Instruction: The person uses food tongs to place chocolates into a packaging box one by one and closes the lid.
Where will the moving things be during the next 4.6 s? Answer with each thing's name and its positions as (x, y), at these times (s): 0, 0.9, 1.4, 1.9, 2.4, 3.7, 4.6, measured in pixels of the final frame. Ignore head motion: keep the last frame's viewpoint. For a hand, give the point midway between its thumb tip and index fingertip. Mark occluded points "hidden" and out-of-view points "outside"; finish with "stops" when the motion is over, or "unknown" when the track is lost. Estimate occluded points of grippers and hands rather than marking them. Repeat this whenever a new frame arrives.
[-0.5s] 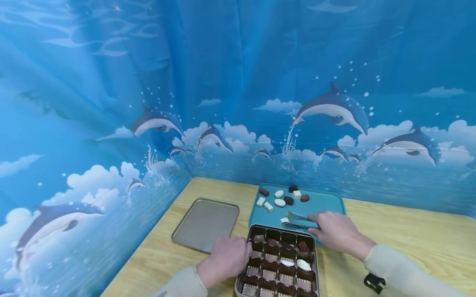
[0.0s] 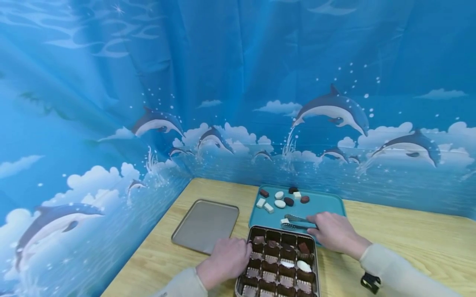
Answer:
metal food tongs: (304, 224) (304, 227) (295, 251) (292, 244) (292, 214) (289, 210) (284, 239)
white square chocolate: (285, 221) (279, 223) (272, 248) (270, 259) stops
white rectangular chocolate: (269, 208) (269, 208) (269, 208) (269, 208) (269, 208) (268, 208) (258, 237)
left hand: (246, 252) (246, 252) (246, 252) (245, 251) (245, 251) (246, 251) (240, 266)
right hand: (306, 227) (307, 230) (302, 253) (297, 245) (295, 222) (291, 212) (289, 243)

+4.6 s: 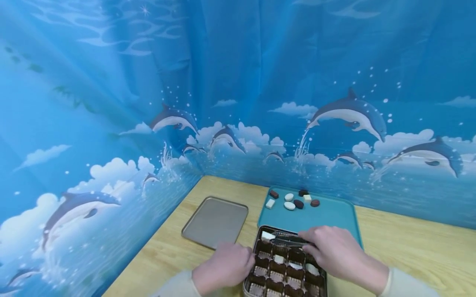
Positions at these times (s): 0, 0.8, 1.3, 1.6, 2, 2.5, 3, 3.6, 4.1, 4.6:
metal food tongs: (294, 240) (289, 246) (310, 233) (320, 225) (333, 216) (333, 210) (332, 208) (334, 210) (338, 215) (345, 230)
white rectangular chocolate: (268, 237) (264, 255) stops
brown oval chocolate: (315, 203) (315, 203) (315, 203) (315, 203) (315, 203) (315, 203) (317, 203) (316, 205) (318, 209) (321, 222)
right hand: (299, 244) (295, 249) (312, 236) (323, 229) (336, 221) (337, 215) (334, 213) (336, 215) (342, 219) (351, 236)

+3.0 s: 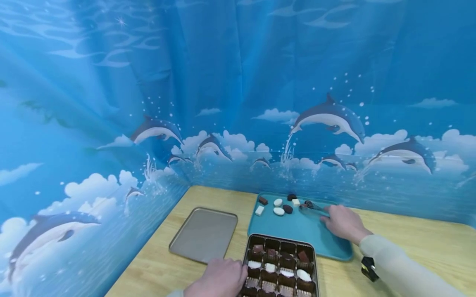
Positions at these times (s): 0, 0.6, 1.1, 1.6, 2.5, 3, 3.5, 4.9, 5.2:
metal food tongs: (320, 210) (321, 212) (326, 217) (332, 232) (337, 290) (336, 295) (336, 294) (305, 200) (305, 197)
brown oval chocolate: (304, 206) (304, 208) (306, 213) (309, 226) (307, 281) (306, 288) (304, 292) stops
right hand: (322, 216) (324, 217) (329, 221) (339, 238) (346, 295) outside outside (310, 205) (307, 202)

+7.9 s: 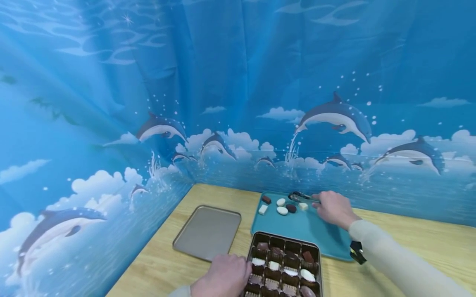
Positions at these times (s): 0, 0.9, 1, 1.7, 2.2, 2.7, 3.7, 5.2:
metal food tongs: (308, 198) (317, 223) (317, 230) (318, 276) (316, 282) (317, 251) (311, 215) (311, 215)
dark oval chocolate: (294, 196) (297, 220) (295, 227) (292, 272) (287, 280) (289, 287) stops
right hand: (311, 201) (328, 228) (329, 235) (331, 282) (326, 288) (326, 257) (316, 218) (316, 219)

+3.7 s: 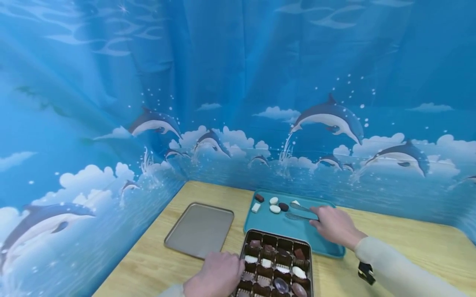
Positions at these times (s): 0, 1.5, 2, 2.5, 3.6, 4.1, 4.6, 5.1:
metal food tongs: (303, 214) (303, 213) (299, 238) (287, 268) (284, 214) (277, 199) (272, 196) (271, 199)
dark brown oval chocolate: (283, 207) (286, 209) (279, 235) (265, 266) (264, 279) stops
right hand: (309, 217) (309, 217) (309, 243) (298, 272) (288, 219) (281, 203) (275, 201) (274, 203)

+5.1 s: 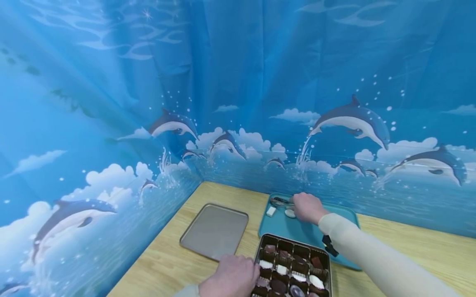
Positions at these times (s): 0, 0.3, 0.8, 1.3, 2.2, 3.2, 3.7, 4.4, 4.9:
metal food tongs: (286, 203) (290, 201) (300, 219) (298, 252) (289, 273) (332, 219) (327, 215) (328, 215) (337, 223)
brown oblong chocolate: (275, 202) (277, 200) (280, 216) (273, 248) (262, 281) stops
cream square chocolate: (313, 210) (313, 210) (313, 210) (313, 210) (313, 210) (313, 210) (313, 210) (315, 211) (319, 217)
left hand: (252, 278) (251, 279) (252, 277) (253, 273) (255, 260) stops
right hand: (290, 207) (294, 205) (305, 221) (311, 257) (297, 278) (338, 225) (333, 220) (334, 221) (343, 228)

